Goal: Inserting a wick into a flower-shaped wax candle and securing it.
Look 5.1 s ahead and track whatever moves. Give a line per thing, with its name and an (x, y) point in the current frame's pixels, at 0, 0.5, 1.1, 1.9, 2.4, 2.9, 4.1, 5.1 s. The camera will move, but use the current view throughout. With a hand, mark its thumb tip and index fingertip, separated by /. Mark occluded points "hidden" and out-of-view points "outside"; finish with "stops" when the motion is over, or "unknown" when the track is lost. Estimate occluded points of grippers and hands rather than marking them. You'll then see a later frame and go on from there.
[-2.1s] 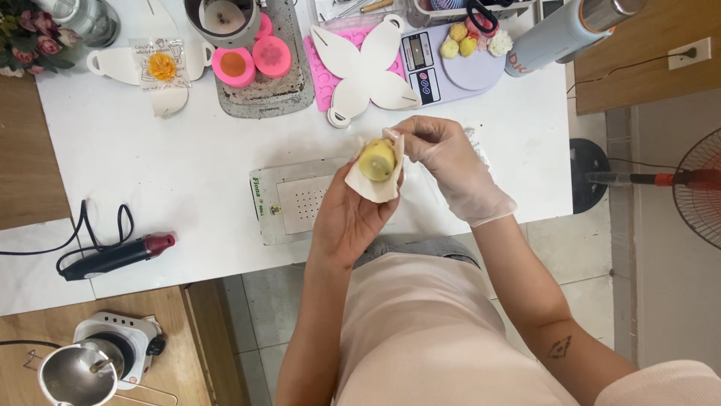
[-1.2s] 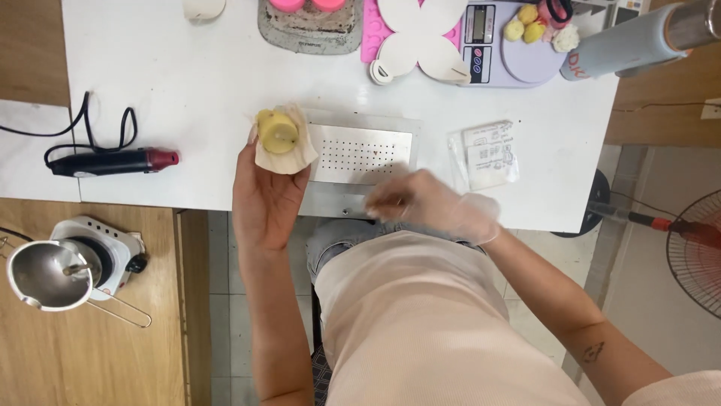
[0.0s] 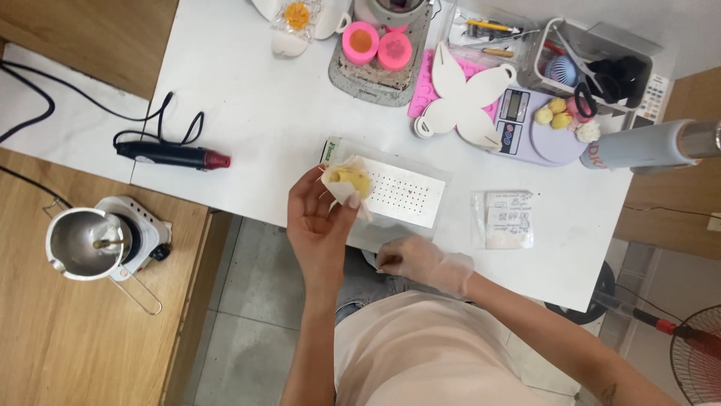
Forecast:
yellow wax candle: (351, 180) (442, 154) (473, 88) (484, 149) (485, 177) (450, 184) (545, 271) (593, 266)
white paper tissue: (344, 192) (427, 145) (465, 77) (456, 146) (429, 172) (395, 197) hidden (526, 345)
left hand: (352, 197)/(325, 166) (435, 174)/(424, 143) (465, 112)/(473, 73) (468, 153)/(469, 139) (409, 163)/(424, 170) (382, 187)/(393, 187) (447, 264)/(464, 274) (543, 314)/(541, 324)
right hand: (384, 271)/(381, 262) (507, 129)/(503, 125) (507, 47)/(504, 46) (484, 166)/(498, 137) (499, 183)/(477, 165) (446, 197)/(444, 169) (542, 274)/(545, 260) (591, 274)/(581, 255)

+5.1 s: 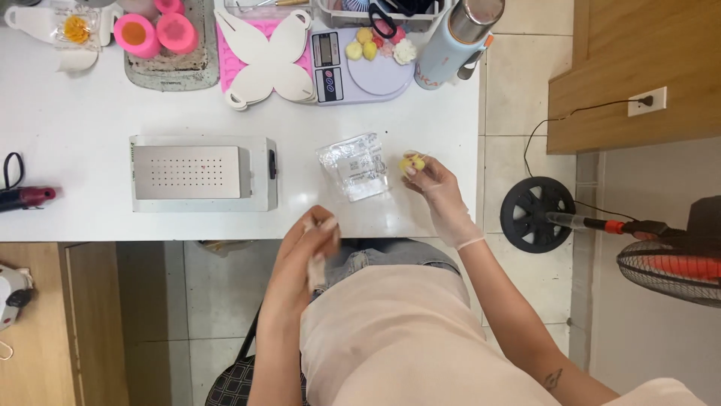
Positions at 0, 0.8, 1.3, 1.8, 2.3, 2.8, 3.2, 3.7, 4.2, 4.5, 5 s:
yellow wax candle: (412, 164) (377, 147) (372, 151) (371, 152) (375, 153) (387, 142) (392, 126) (380, 121) (380, 121) (377, 121) (404, 112)
white paper tissue: (319, 257) (319, 178) (328, 162) (330, 162) (319, 165) (294, 167) (306, 159) (317, 164) (311, 159) (332, 154) (310, 151)
printed clear plastic bag: (356, 167) (356, 167) (353, 153) (355, 154) (348, 155) (320, 133) (336, 130) (343, 112) (348, 110) (348, 110) (356, 126)
left hand: (328, 220)/(331, 231) (328, 179)/(334, 172) (347, 166)/(325, 158) (339, 161)/(334, 168) (323, 168)/(317, 168) (320, 156)/(308, 167) (341, 153)/(317, 136) (354, 168)/(342, 136) (339, 150)/(337, 139) (342, 145)/(335, 140) (332, 146)/(334, 135)
right hand: (407, 171)/(404, 158) (374, 147)/(373, 142) (369, 151)/(368, 147) (369, 153)/(368, 150) (371, 159)/(373, 149) (386, 146)/(385, 135) (403, 122)/(383, 115) (382, 124)/(369, 112) (383, 124)/(371, 113) (377, 125)/(368, 113) (405, 115)/(395, 105)

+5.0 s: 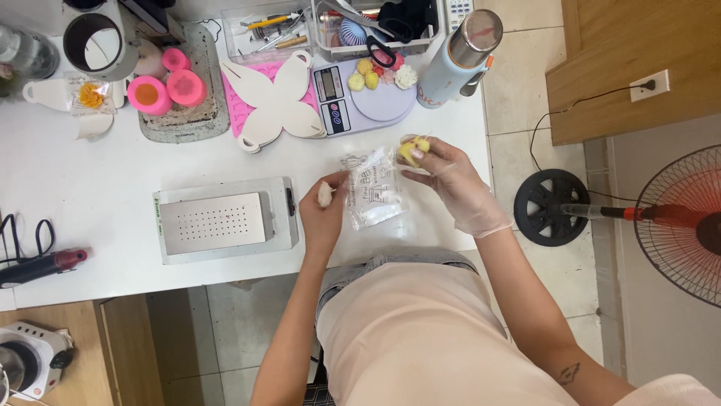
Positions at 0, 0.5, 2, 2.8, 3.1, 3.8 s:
yellow wax candle: (413, 150) (403, 156) (402, 121) (393, 120) (403, 123) (395, 126)
white paper tissue: (324, 194) (341, 202) (317, 153) (348, 172) (348, 225) hidden
printed clear plastic bag: (370, 177) (367, 183) (337, 127) (351, 138) (364, 147) (363, 171)
left hand: (345, 186)/(346, 175) (345, 201)/(341, 187) (343, 143)/(333, 108) (370, 157)/(332, 113) (372, 209)/(371, 183) (352, 157)/(355, 95)
right hand: (414, 154)/(403, 143) (409, 157)/(390, 148) (419, 111)/(386, 106) (407, 115)/(382, 109) (417, 115)/(390, 109) (404, 133)/(380, 115)

